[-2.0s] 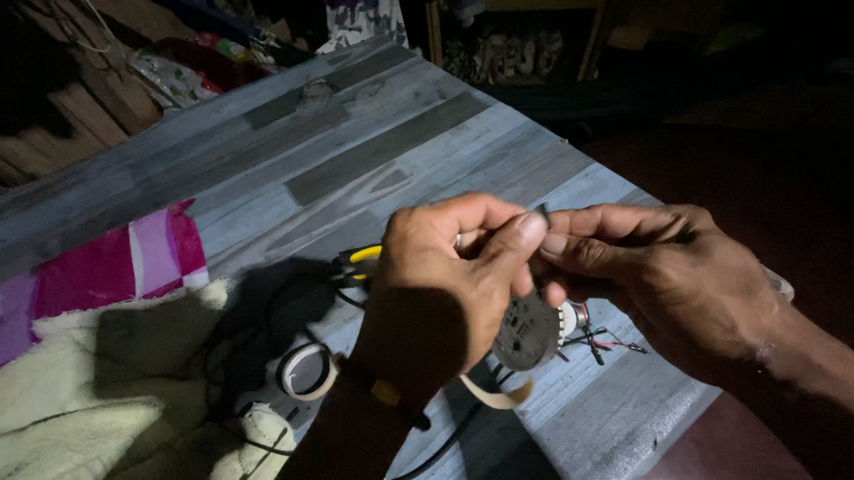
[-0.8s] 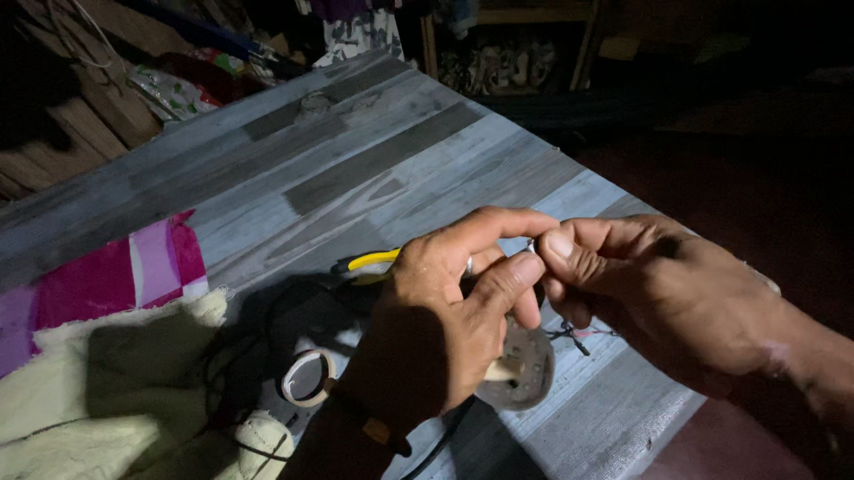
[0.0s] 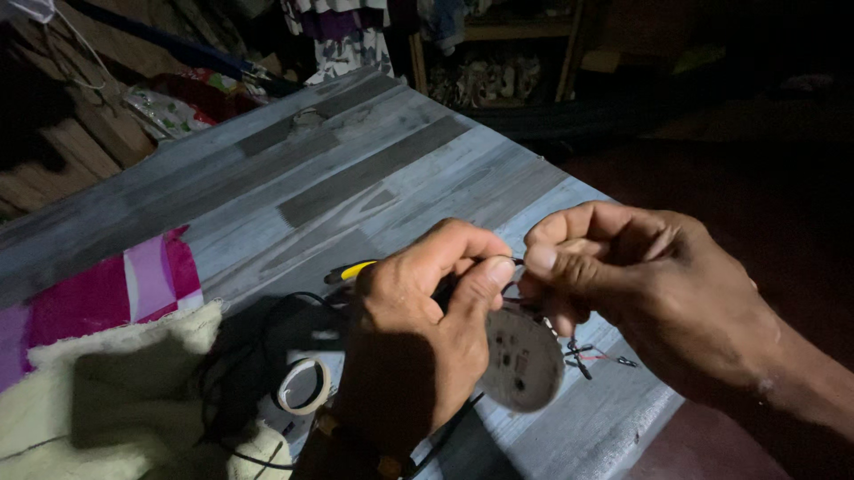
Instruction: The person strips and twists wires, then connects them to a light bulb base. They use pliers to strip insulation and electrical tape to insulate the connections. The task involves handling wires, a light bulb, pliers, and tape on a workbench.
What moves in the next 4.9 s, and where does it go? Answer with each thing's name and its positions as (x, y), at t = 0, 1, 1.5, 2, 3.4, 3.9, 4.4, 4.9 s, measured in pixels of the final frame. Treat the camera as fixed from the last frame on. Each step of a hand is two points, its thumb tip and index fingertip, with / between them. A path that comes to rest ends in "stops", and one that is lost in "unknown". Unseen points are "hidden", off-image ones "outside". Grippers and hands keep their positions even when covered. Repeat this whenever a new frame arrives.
white LED bulb with attached wires: (522, 360) (539, 365) (532, 374) (539, 394) (538, 378) (542, 373) (535, 438) (555, 425)
strip of black electrical tape: (447, 289) (496, 268) (495, 281) (516, 211) (516, 341) (489, 363) (519, 284) (518, 304)
left hand: (506, 260)/(508, 259) (515, 272)/(515, 256) (491, 278)/(507, 259) (545, 228)/(536, 201) (527, 297)/(483, 356) (530, 289)/(536, 239) (512, 286)/(535, 275) (517, 291)/(520, 283)
right hand: (551, 253)/(528, 257) (584, 243)/(567, 271) (544, 283)/(556, 314) (535, 328)/(548, 341) (576, 257)/(573, 289) (568, 262)/(561, 290) (598, 278)/(578, 312) (581, 309)/(553, 330)

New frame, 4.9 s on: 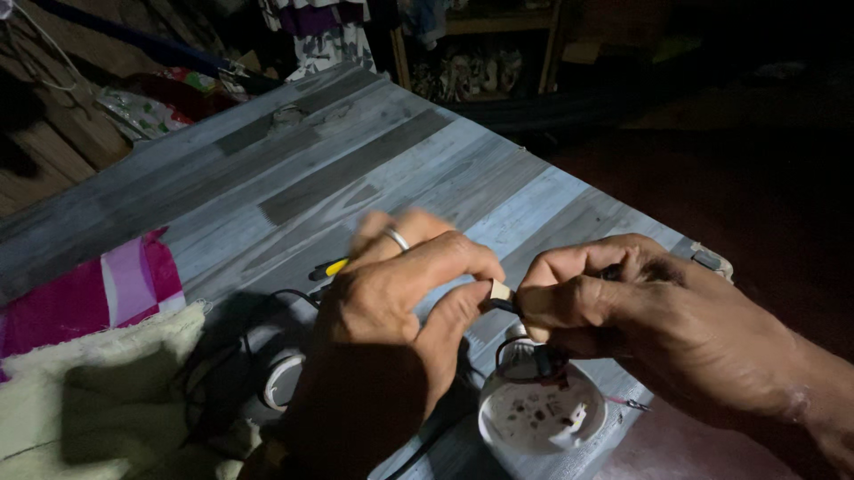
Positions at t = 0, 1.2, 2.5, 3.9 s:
white LED bulb with attached wires: (540, 411) (532, 383) (520, 371) (527, 370)
strip of black electrical tape: (498, 291) (517, 329) (482, 274) (489, 261)
left hand: (496, 278)/(499, 269) (496, 232)/(487, 253) (479, 289)/(486, 296) (494, 273)/(511, 243)
right hand: (563, 293)/(537, 317) (540, 258)/(535, 302) (524, 287)/(507, 293) (545, 252)/(524, 272)

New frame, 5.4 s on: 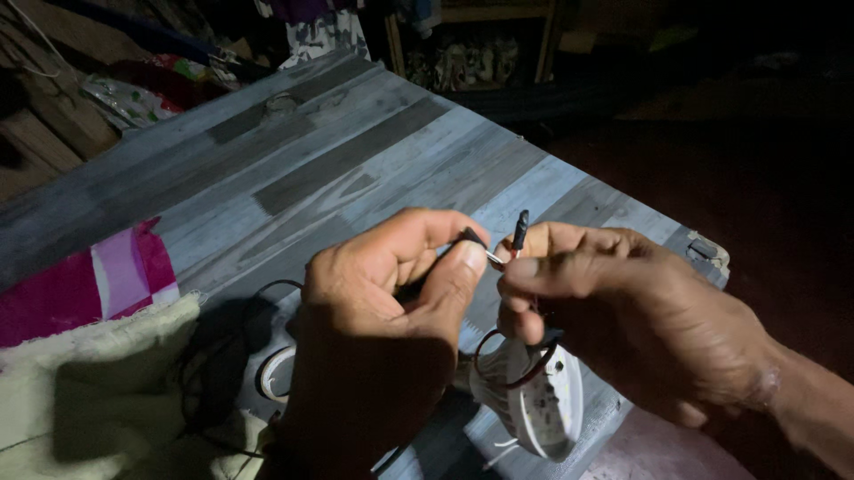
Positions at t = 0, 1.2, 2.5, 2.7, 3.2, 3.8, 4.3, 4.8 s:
white LED bulb with attached wires: (531, 393) (517, 350) (521, 388) (481, 316) (486, 303) (479, 319) (489, 365) (526, 387)
strip of black electrical tape: (434, 271) (446, 222) (436, 358) (417, 338) (420, 317) (438, 345) (442, 383) (441, 389)
left hand: (478, 251)/(490, 248) (482, 203)/(474, 226) (454, 226)/(475, 220) (435, 208)/(454, 202) (430, 191)/(455, 186) (454, 206)/(481, 201) (455, 272)/(474, 265) (444, 274)/(461, 283)
right hand: (535, 268)/(531, 304) (526, 238)/(503, 245) (497, 224)/(484, 279) (582, 193)/(541, 197) (627, 225)/(627, 200) (595, 224)/(578, 182) (473, 270)/(453, 251) (469, 291)/(469, 276)

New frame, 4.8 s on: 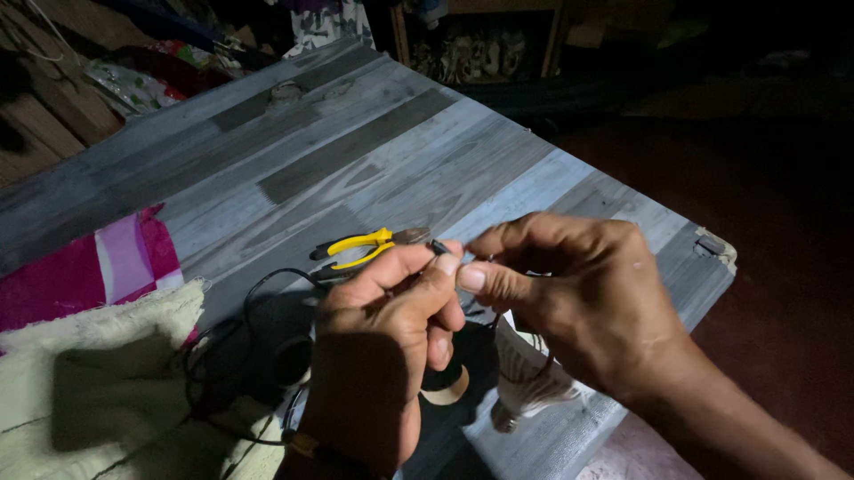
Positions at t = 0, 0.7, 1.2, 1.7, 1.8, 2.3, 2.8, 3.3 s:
white LED bulb with attached wires: (531, 373) (512, 375) (528, 389) (540, 414) (536, 407) (504, 330) (526, 390) (544, 380)
strip of black electrical tape: (444, 373) (453, 254) (459, 375) (442, 370) (433, 366) (432, 197) (447, 365) (457, 373)
left hand: (451, 258)/(467, 268) (454, 264)/(454, 266) (467, 267)/(464, 275) (479, 270)/(493, 243) (462, 274)/(477, 250) (453, 200)/(471, 191) (450, 249)/(469, 255) (451, 268)/(458, 266)
right hand: (476, 276)/(475, 262) (482, 262)/(464, 268) (531, 235)/(510, 266) (517, 249)/(523, 300) (506, 264)/(479, 281) (471, 245)/(454, 234) (477, 300)/(481, 262) (497, 284)/(499, 262)

